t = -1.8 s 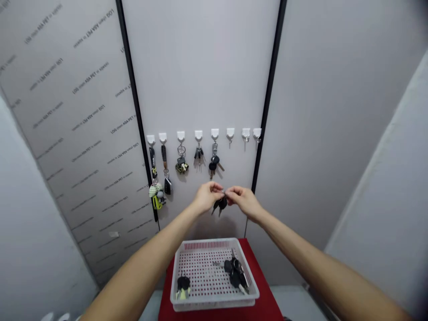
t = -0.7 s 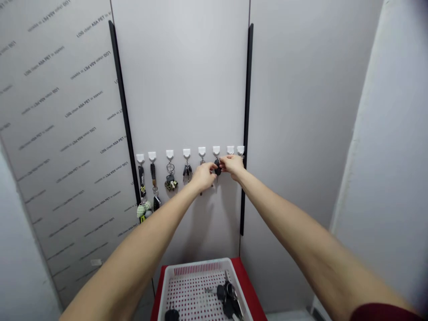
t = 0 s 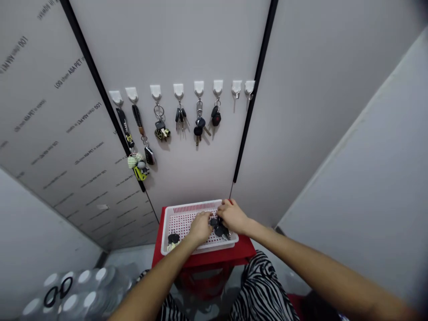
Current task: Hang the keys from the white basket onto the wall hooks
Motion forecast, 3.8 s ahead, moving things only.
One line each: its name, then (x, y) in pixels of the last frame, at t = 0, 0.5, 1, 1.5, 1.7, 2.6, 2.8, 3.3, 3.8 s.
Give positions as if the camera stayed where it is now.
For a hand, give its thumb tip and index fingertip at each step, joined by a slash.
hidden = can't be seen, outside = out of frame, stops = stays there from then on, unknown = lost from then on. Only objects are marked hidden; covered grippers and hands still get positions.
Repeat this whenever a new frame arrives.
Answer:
black keys on a ring: (221, 222) (214, 212) (221, 167) (237, 106) (236, 106) (233, 115) stops
large black-headed keys: (220, 231) (220, 231) (220, 231) (220, 231) (220, 231) (205, 233) (207, 234) (207, 219) (234, 202)
left hand: (210, 227)/(213, 218) (200, 219)/(202, 212) (219, 165)/(219, 161) (234, 121)/(236, 111) (233, 126)/(234, 115) (200, 231)/(205, 221) (202, 232)/(208, 224) (203, 214)/(201, 215) (220, 201)/(218, 196)
right hand: (223, 222)/(219, 220) (215, 204)/(215, 206) (223, 154)/(223, 155) (242, 92)/(243, 91) (242, 93)/(243, 91) (209, 229)/(207, 229) (209, 225)/(207, 227) (207, 222)/(207, 223) (217, 202)/(214, 198)

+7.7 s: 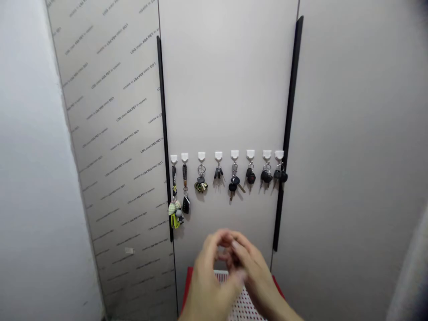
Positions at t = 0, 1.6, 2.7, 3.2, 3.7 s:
lanyard keychain with neon green fob: (175, 207) (179, 200) (159, 175) hidden hidden
black fob with braided strap: (186, 192) (186, 192) (164, 146) hidden hidden
keys with brass ornament: (201, 184) (202, 172) hidden hidden hidden
small bunch of black keys: (219, 175) hidden (218, 174) (218, 162) (216, 171)
left hand: (225, 261)/(217, 237) (180, 194)/(178, 188) (174, 148)/(172, 154) (236, 292)/(235, 289) unknown
right hand: (231, 246)/(222, 236) (203, 164)/(201, 167) (221, 171)/(221, 168) (223, 156)/(219, 158) (220, 157)/(217, 158)

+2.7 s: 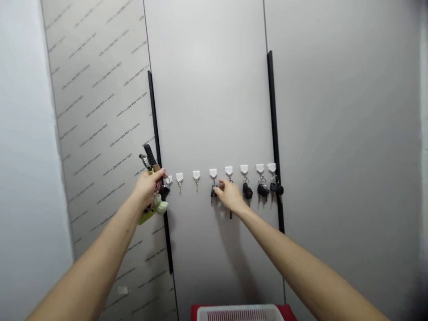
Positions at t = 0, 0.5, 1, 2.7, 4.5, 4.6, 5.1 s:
lanyard keychain with neon green fob: (152, 202) hidden hidden outside stops
small bunch of black keys: (214, 193) (213, 180) (212, 189) hidden hidden hidden hidden
round black keys with metal clip: (230, 209) (230, 209) (230, 209) (235, 163) hidden hidden hidden
black keys with red mark: (247, 191) (247, 191) (247, 191) (259, 172) hidden hidden hidden
left hand: (167, 172)/(165, 177) outside unknown
right hand: (216, 189)/(217, 186) (217, 174)/(214, 176) (214, 175)/(211, 175) (255, 171)/(251, 172) (263, 251)/(260, 250) (271, 213)/(270, 209) (283, 178)/(282, 182)

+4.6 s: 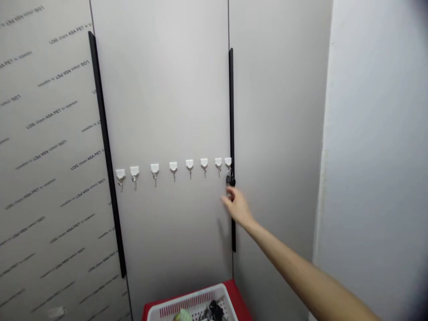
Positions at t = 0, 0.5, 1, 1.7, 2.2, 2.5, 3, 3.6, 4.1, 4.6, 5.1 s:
lanyard keychain with neon green fob: (182, 316) (182, 316) (182, 316) (182, 316) (182, 316) outside (180, 293) (176, 302) (159, 308) (143, 317) (144, 263)
large black-headed keys: (231, 181) (233, 178) (206, 278) hidden hidden hidden hidden hidden hidden hidden hidden
right hand: (221, 202)/(221, 199) (234, 171)/(234, 174) (210, 262)/(209, 264) (188, 189)/(184, 213) (176, 302)/(184, 308) outside (185, 262)/(186, 266) (187, 272)/(187, 274) (169, 317)/(155, 308) (156, 318)/(148, 313) (132, 221)/(137, 225)

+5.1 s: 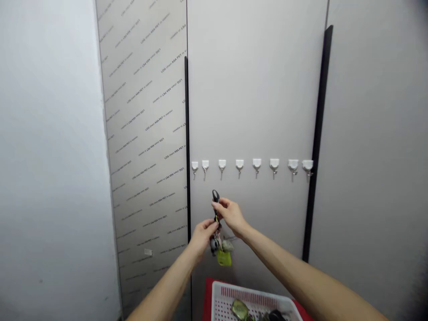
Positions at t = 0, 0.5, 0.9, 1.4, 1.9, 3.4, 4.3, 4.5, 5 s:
lanyard keychain with neon green fob: (221, 241) (191, 213) (195, 211) stops
black fob with braided strap: hidden hidden hidden outside outside outside (263, 279) (243, 263) (209, 196)
left hand: (220, 224)/(221, 224) (196, 191)/(196, 194) (195, 214)/(193, 208) (235, 319)/(241, 307) outside outside (266, 293)/(269, 290) (250, 260)/(252, 257) (215, 193)/(216, 192)
right hand: (213, 203)/(215, 208) (190, 176)/(193, 182) (198, 197)/(198, 196) outside/(250, 319) (261, 312)/(260, 314) outside (264, 272)/(263, 266) (246, 243)/(247, 242) (208, 182)/(209, 181)

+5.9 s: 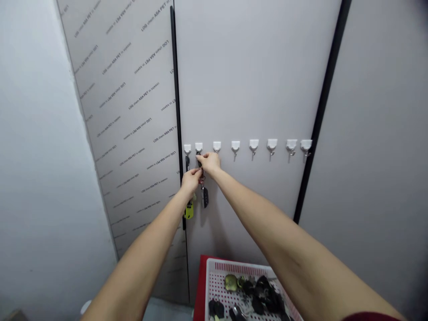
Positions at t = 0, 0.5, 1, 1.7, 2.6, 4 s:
keys with brass ornament: (232, 283) (232, 283) (232, 283) (239, 298) (231, 261) (217, 175)
left hand: (202, 171)/(205, 171) (204, 218)/(204, 208) (236, 294)/(235, 280) (231, 287)/(234, 283) (237, 240)/(239, 240) (221, 210)/(223, 206)
right hand: (196, 157)/(199, 160) (221, 221)/(220, 219) (257, 300)/(249, 285) (248, 299)/(236, 279) (240, 244)/(238, 248) (234, 198)/(230, 196)

